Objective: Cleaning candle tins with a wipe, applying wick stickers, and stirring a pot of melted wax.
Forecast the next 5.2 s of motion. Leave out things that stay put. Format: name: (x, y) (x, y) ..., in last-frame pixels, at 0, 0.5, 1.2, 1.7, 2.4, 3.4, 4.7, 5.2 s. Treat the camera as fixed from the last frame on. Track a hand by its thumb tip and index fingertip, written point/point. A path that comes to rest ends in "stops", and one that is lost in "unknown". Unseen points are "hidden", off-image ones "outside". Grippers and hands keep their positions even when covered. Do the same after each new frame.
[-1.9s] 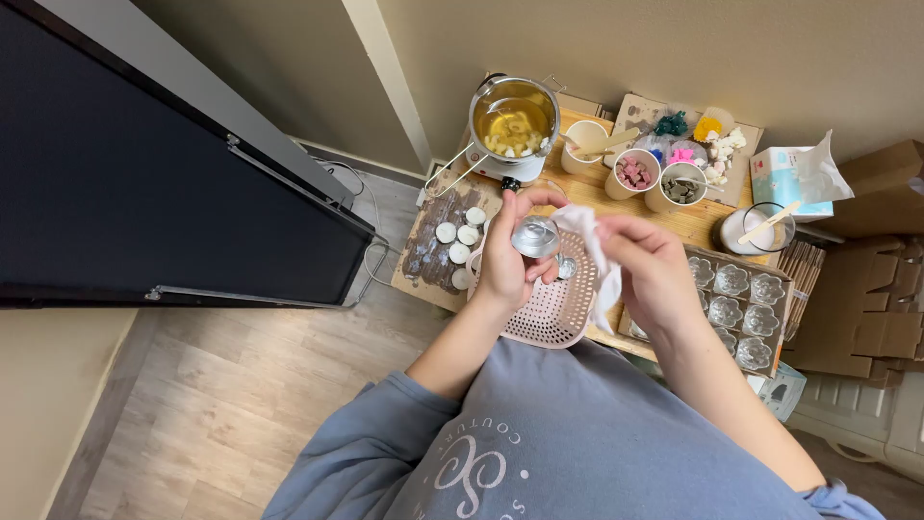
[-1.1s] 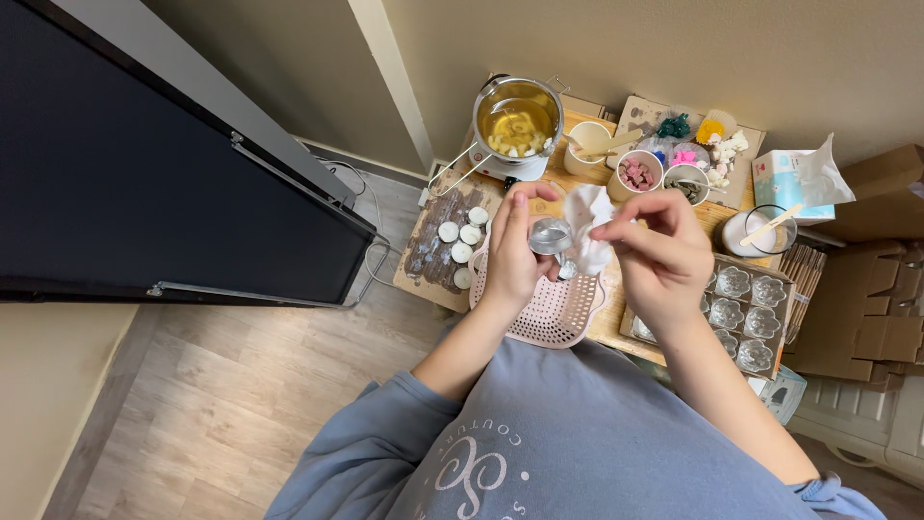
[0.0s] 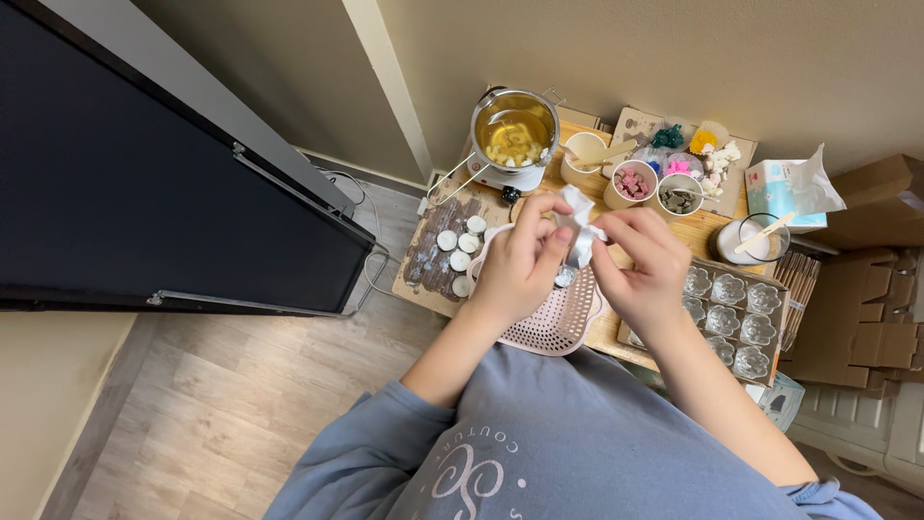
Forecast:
empty aluminum tealight tin: (566, 235) (588, 242) (572, 233) (569, 241) hidden hidden (562, 237) (538, 238)
white wipe: (580, 225) (567, 217) (595, 214) (579, 203) (581, 210) (580, 212) (614, 220) (661, 241)
left hand: (566, 230)/(563, 211) (594, 269)/(588, 214) (564, 239)/(564, 216) (549, 238)/(547, 235) (565, 226)/(551, 229) (566, 235)/(548, 236) (581, 258)/(569, 206) (551, 257)/(549, 218)
right hand: (595, 237)/(599, 221) (594, 240)/(591, 224) (593, 229)/(608, 224) (579, 236)/(582, 225) (591, 220)/(601, 213) (592, 222)/(599, 216) (653, 214)/(645, 210) (714, 230)/(695, 232)

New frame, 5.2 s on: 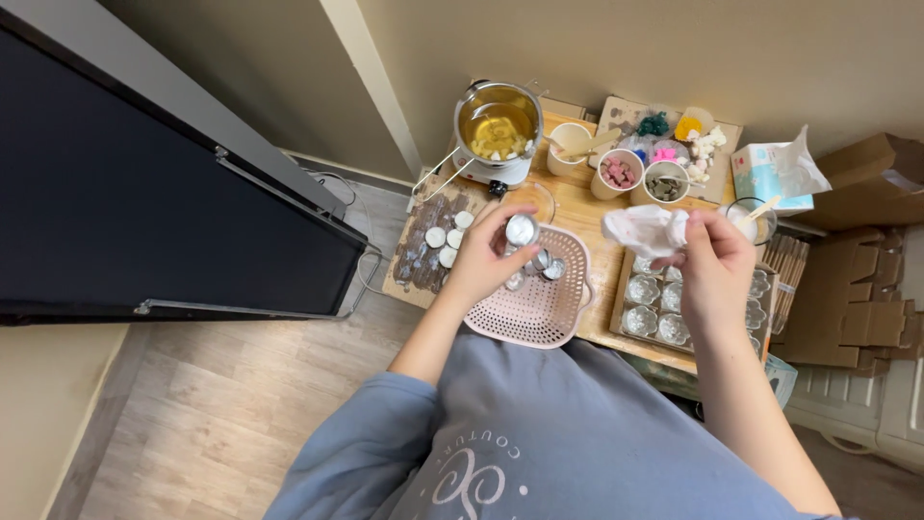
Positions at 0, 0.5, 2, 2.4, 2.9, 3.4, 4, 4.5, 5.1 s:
empty aluminum tealight tin: (521, 230) (537, 279) (564, 282) (564, 282) (564, 282) (564, 282) hidden hidden hidden
white wipe: (645, 230) (752, 310) hidden hidden hidden hidden hidden hidden hidden
pink perforated basket: (525, 286) (525, 286) (525, 286) (566, 294) (582, 324) (604, 304) (610, 298) stops
wooden craft stick: (591, 150) (591, 150) hidden hidden (675, 203) (649, 200) (607, 217) (542, 226) (536, 237)
white tealight candle in tin: (436, 237) (436, 237) (436, 237) (436, 237) (436, 237) (436, 237) (480, 263) (510, 244) (521, 239)
left hand: (538, 250)/(534, 212) (541, 296)/(537, 265) (610, 264)/(609, 235) (530, 256)/(533, 238) (513, 273)/(511, 272) (538, 287)/(540, 268) (483, 274)/(483, 249) (521, 251)/(518, 217) (526, 244)/(528, 217)
right hand: (696, 217)/(678, 219) (788, 312)/(770, 309) (774, 293)/(777, 288) (666, 208)/(670, 194) (692, 209)/(698, 212) (678, 232)/(673, 236) (613, 250)/(603, 248) (573, 255)/(564, 260) (556, 255)/(563, 259)

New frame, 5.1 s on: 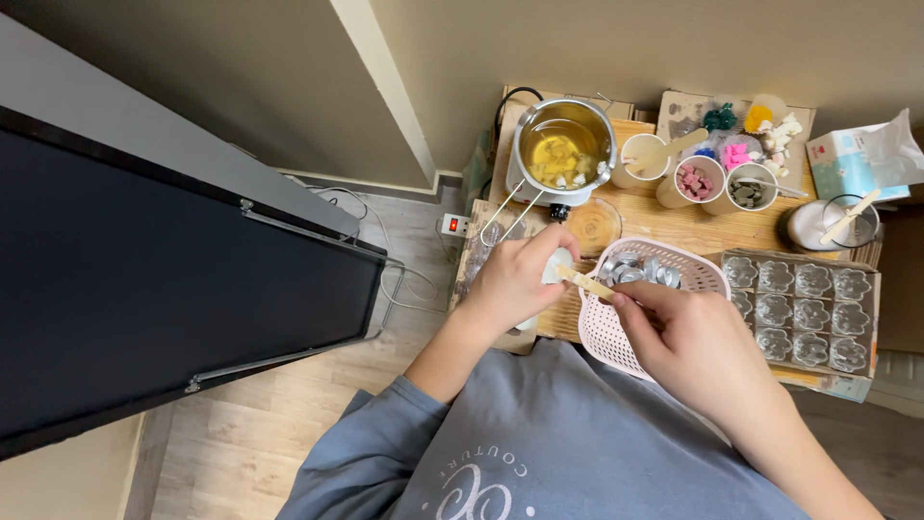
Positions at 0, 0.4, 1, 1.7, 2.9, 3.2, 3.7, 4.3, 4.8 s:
wooden craft stick: (591, 286) (583, 281) (573, 282) (626, 292) (711, 307) (710, 304) (712, 309) (718, 318) (729, 296)
white tealight candle in tin: (557, 266) (558, 265) (552, 265) hidden hidden (790, 317) hidden hidden (818, 315)
left hand: (569, 281)/(571, 253) (556, 273)/(563, 250) (547, 269)/(560, 252) (608, 278)/(623, 262) (700, 302)/(704, 289) (705, 298)/(711, 288) (694, 300)/(709, 293) (703, 303)/(720, 298) (712, 288)/(727, 274)
right hand: (612, 300)/(618, 299) (600, 294)/(595, 296) (588, 295)/(581, 299) (642, 304)/(630, 301) (733, 316)/(720, 320) (727, 318)/(712, 322) (725, 319)/(717, 323) (730, 328)/(719, 328) (753, 312)/(737, 328)

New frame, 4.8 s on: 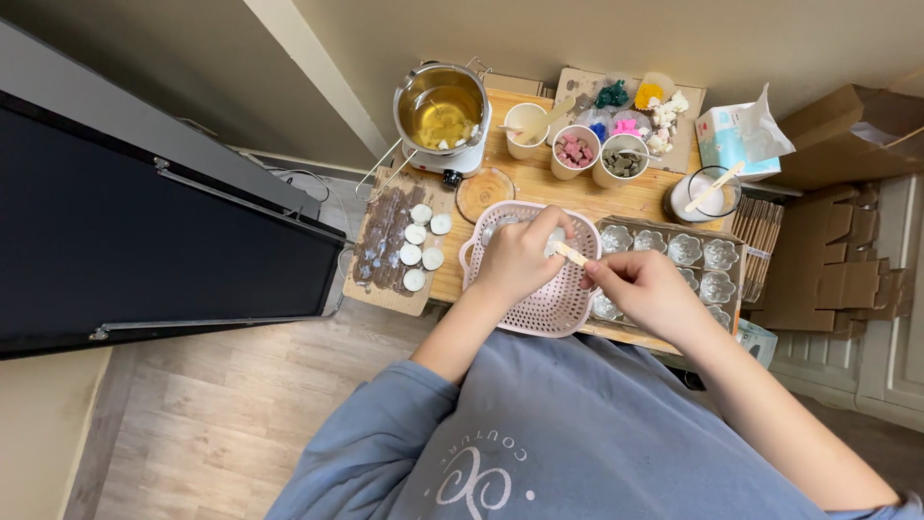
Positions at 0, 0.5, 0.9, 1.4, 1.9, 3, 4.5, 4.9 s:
wooden craft stick: (573, 256) (579, 259) (585, 247) (574, 251) (575, 253) (580, 249) (564, 239) (594, 215)
white tealight candle in tin: (554, 241) (560, 244) (563, 253) (560, 264) (562, 266) (555, 254) (563, 260) (553, 251)
left hand: (557, 247)/(562, 232) (557, 249)/(566, 233) (579, 258)/(582, 224) (572, 266)/(576, 250) (575, 269)/(572, 254) (576, 257)/(573, 240) (584, 265)/(572, 236) (585, 261)/(571, 226)
right hand: (590, 269)/(583, 286) (596, 271)/(606, 295) (570, 267)/(577, 264) (574, 268)/(571, 269) (576, 272)/(569, 270) (573, 261)/(569, 250) (576, 259)/(578, 251) (606, 242)/(600, 249)

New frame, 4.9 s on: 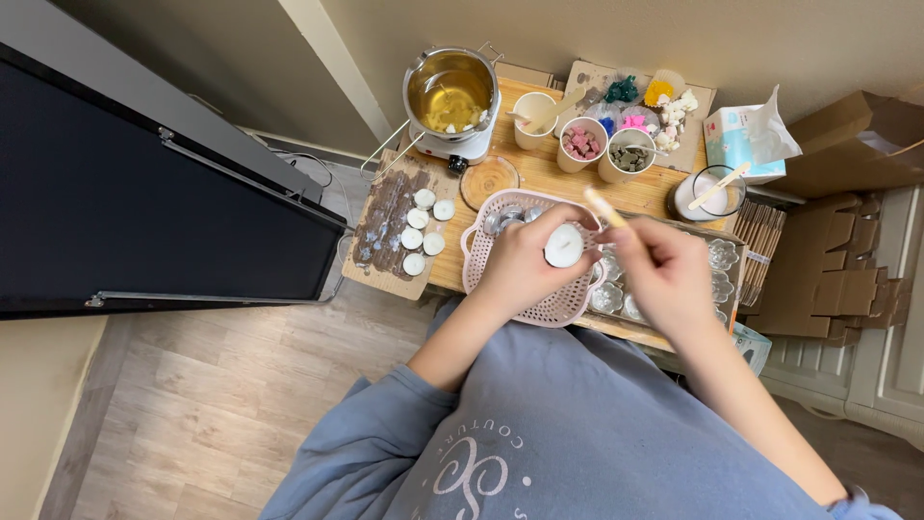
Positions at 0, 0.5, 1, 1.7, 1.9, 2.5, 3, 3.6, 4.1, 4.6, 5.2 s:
wooden craft stick: (606, 211) (596, 267) (588, 268) (576, 249) (574, 253) (568, 261) (568, 258) (568, 254) (564, 255) (559, 259) (556, 246)
white tealight candle in tin: (563, 246) (564, 247) (562, 242) (560, 235) (560, 233) (555, 240) (551, 244) (548, 246) (546, 250) (548, 249) (545, 238)
left hand: (594, 256)/(583, 221) (583, 252)/(578, 237) (566, 248)/(571, 242) (561, 215)/(577, 224) (553, 210)/(562, 219) (550, 218)/(561, 230) (550, 214)/(564, 216) (552, 220)/(580, 210) (554, 223)/(586, 215) (558, 221)/(589, 215) (542, 215)/(573, 211)
right hand: (618, 239)/(610, 246) (620, 281)/(618, 272) (605, 276)/(601, 273) (594, 266)/(593, 261) (594, 266)/(596, 267) (584, 274)/(584, 283) (582, 272)/(589, 279) (583, 270)/(586, 275) (576, 269)/(571, 268) (570, 273)/(563, 274) (563, 260)/(563, 259)

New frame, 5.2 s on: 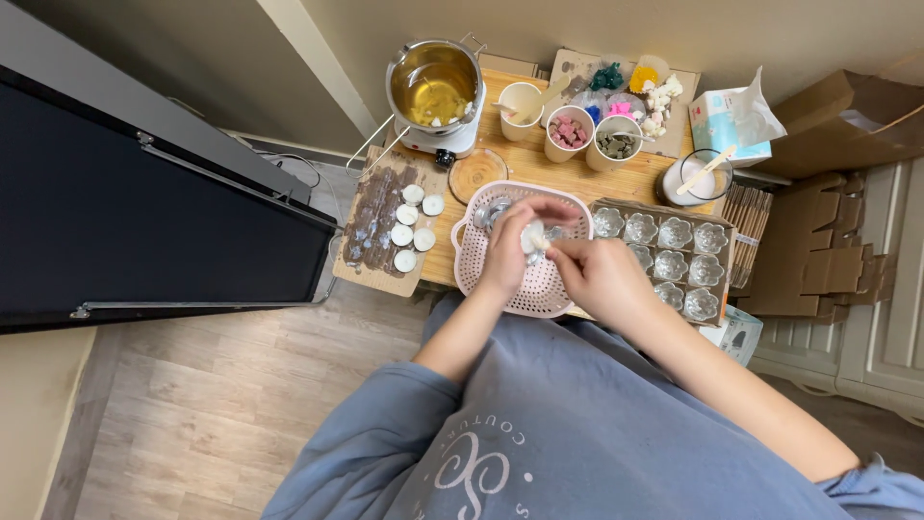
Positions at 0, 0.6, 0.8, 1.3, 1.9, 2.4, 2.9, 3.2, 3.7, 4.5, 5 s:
wooden craft stick: (544, 244) (551, 242) (550, 245) (545, 244) (554, 235) (557, 239) (553, 247) (554, 249) (556, 256) (560, 252) (583, 236)
white tealight candle in tin: (533, 237) (539, 233) (540, 238) (539, 232) (545, 225) (546, 232) (537, 241) (538, 245) (542, 256) (548, 244) (567, 227)
left hand: (529, 214)/(560, 209) (528, 204)/(545, 225) (530, 209)/(544, 236) (519, 208)/(538, 234) (534, 220)/(541, 202) (535, 223)/(546, 211) (544, 260)/(557, 229) (563, 256)/(560, 236) (545, 278)/(573, 258) (571, 250)/(564, 233) (551, 306)/(559, 288)
right hand: (552, 257)/(552, 256) (556, 253)/(560, 253) (559, 258)/(564, 251) (555, 255)/(552, 253) (562, 249)/(564, 244) (567, 252)/(574, 242) (564, 256)/(560, 249) (564, 262)/(569, 259) (573, 270)/(584, 256) (567, 264)/(564, 260) (592, 252)/(593, 242)

